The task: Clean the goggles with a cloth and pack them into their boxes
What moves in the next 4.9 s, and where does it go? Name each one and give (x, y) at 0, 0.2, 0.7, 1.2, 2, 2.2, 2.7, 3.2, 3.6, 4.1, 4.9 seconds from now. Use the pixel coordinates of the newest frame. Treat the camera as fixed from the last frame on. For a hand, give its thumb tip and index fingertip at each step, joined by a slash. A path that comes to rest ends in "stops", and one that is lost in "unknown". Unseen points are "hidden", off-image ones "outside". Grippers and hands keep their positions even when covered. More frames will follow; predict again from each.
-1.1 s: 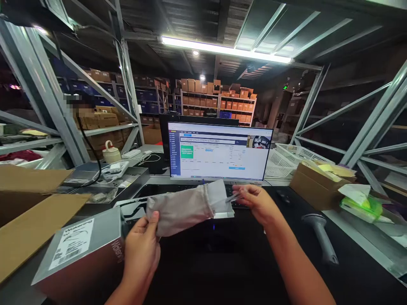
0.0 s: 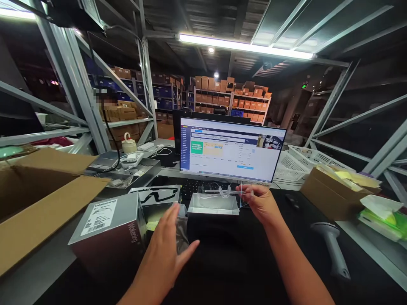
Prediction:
clear goggles: (219, 194) (218, 195) (232, 181) (238, 202) (240, 215) (241, 208) (239, 206) (232, 201) (221, 198) (224, 196) (227, 196)
light gray cleaning cloth: (271, 224) (271, 224) (271, 224) (271, 224) (271, 224) (271, 224) (270, 214) (275, 209) (232, 209) (223, 203) (233, 198)
left hand: (191, 233)/(179, 205) (204, 200)/(203, 186) (204, 180)/(208, 189) (222, 232)/(218, 177) (226, 229)/(233, 212) (226, 219)/(230, 208) (228, 218)/(230, 207) (228, 212)/(227, 203) (224, 206)/(220, 199) (224, 210)/(221, 198) (226, 212)/(223, 205)
right hand: (246, 194)/(247, 191) (244, 190)/(243, 189) (251, 189)/(248, 194) (267, 199)/(266, 196) (257, 203)/(251, 197) (263, 191)/(260, 183) (267, 220)/(270, 220) (279, 197)/(281, 210) (235, 201)/(236, 213) (223, 211)/(222, 210) (228, 208)/(237, 206)

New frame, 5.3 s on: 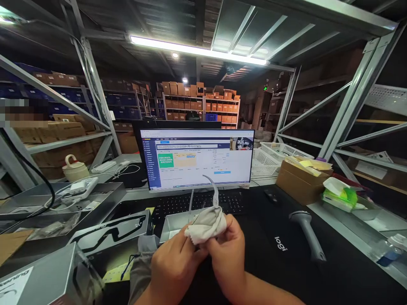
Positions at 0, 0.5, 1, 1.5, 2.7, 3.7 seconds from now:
clear goggles: (203, 220) (200, 220) (201, 222) (208, 218) (210, 254) (205, 262)
light gray cleaning cloth: (207, 225) (202, 227) (198, 231) (217, 211) (237, 236) (208, 262)
left hand: (205, 241)/(198, 233) (203, 238)/(197, 232) (199, 234)/(197, 231) (205, 235)/(203, 224) (183, 258)/(195, 254) (203, 268)/(204, 263)
right hand: (201, 236)/(213, 235) (198, 239)/(206, 237) (197, 242)/(203, 242) (210, 220)/(217, 211) (246, 241)/(240, 235) (219, 270)/(224, 264)

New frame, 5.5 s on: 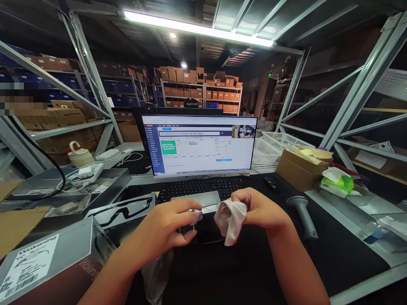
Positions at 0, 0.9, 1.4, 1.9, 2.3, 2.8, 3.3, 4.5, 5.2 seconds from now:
clear goggles: (210, 226) (217, 237) (219, 228) (192, 187) (195, 196) (220, 198) (217, 195) (212, 194) (202, 199)
light gray cleaning cloth: (231, 219) (228, 240) (240, 227) (243, 186) (200, 208) (231, 189) (226, 189) (229, 193) (195, 219)
left hand: (191, 226)/(197, 225) (206, 234)/(209, 236) (206, 226)/(209, 226) (186, 201)/(185, 194) (186, 210)/(189, 195) (204, 217)/(214, 209) (203, 215)/(212, 206) (203, 211)/(207, 206) (192, 213)/(197, 203)
right hand: (232, 227)/(240, 216) (232, 238)/(236, 239) (238, 229)/(252, 223) (234, 196)/(233, 185) (202, 214)/(207, 213) (226, 190)/(232, 187) (220, 195)/(225, 185) (218, 199)/(224, 188) (199, 214)/(205, 229)

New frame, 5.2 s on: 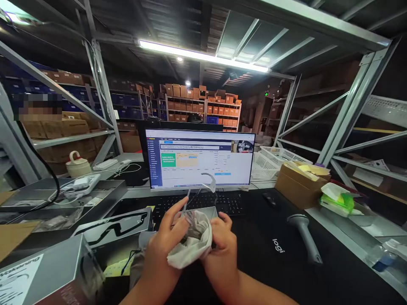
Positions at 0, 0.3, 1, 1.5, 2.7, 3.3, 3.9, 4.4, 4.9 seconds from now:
clear goggles: (200, 216) (192, 208) (194, 212) (191, 213) (191, 208) (190, 209) (200, 217) (210, 217) (201, 219)
light gray cleaning cloth: (192, 239) (225, 211) (209, 233) (195, 253) hidden (199, 232) (197, 241) (213, 233) (200, 250)
left hand: (189, 231)/(195, 221) (193, 224)/(188, 209) (200, 229)/(190, 213) (190, 234)/(184, 216) (191, 231)/(190, 220) (191, 231)/(189, 214) (188, 247)/(198, 226) (195, 257)/(206, 236) (199, 252)/(203, 232)
right hand: (197, 232)/(202, 251) (215, 219)/(210, 210) (203, 245)/(204, 233) (212, 224)/(205, 215) unknown

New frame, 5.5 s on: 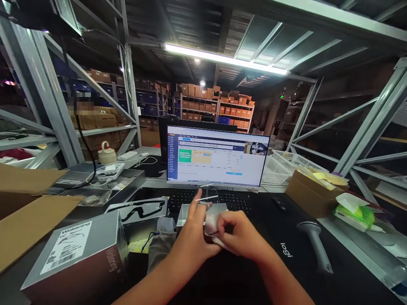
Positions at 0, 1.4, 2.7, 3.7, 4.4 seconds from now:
clear goggles: (209, 208) (209, 205) (219, 212) (220, 211) (219, 218)
light gray cleaning cloth: (213, 225) (216, 213) (226, 221) (226, 223) (263, 206)
left hand: (217, 241)/(213, 209) (198, 213)/(201, 201) (211, 226)/(220, 202) (207, 229)/(221, 199) (199, 212)/(206, 197)
right hand: (217, 235)/(224, 239) (226, 209)/(233, 218) (216, 221)/(227, 223) (210, 224)/(220, 220) (259, 197)/(267, 203)

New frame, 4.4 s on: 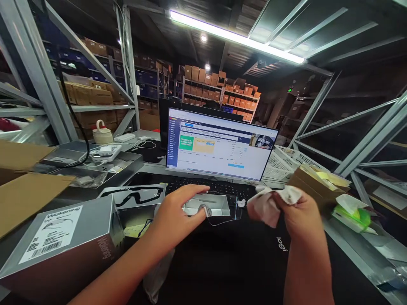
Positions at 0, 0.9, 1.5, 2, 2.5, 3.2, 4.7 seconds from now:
clear goggles: (223, 212) (222, 226) (220, 229) (219, 234) (211, 236) (210, 228) (232, 208)
light gray cleaning cloth: (271, 203) (223, 240) (225, 240) (238, 242) (225, 245) (220, 238) (241, 230)
left hand: (201, 204)/(209, 189) (214, 228)/(225, 227) (212, 226)/(222, 221) (206, 223)/(219, 217) (201, 225)/(215, 219) (203, 221)/(218, 217) (208, 225)/(227, 211)
right hand: (268, 194)/(275, 200) (226, 238)/(238, 248) (223, 240)/(236, 247) (236, 249)/(244, 259) (231, 258)/(244, 258) (229, 241)/(236, 250) (236, 211)/(252, 216)

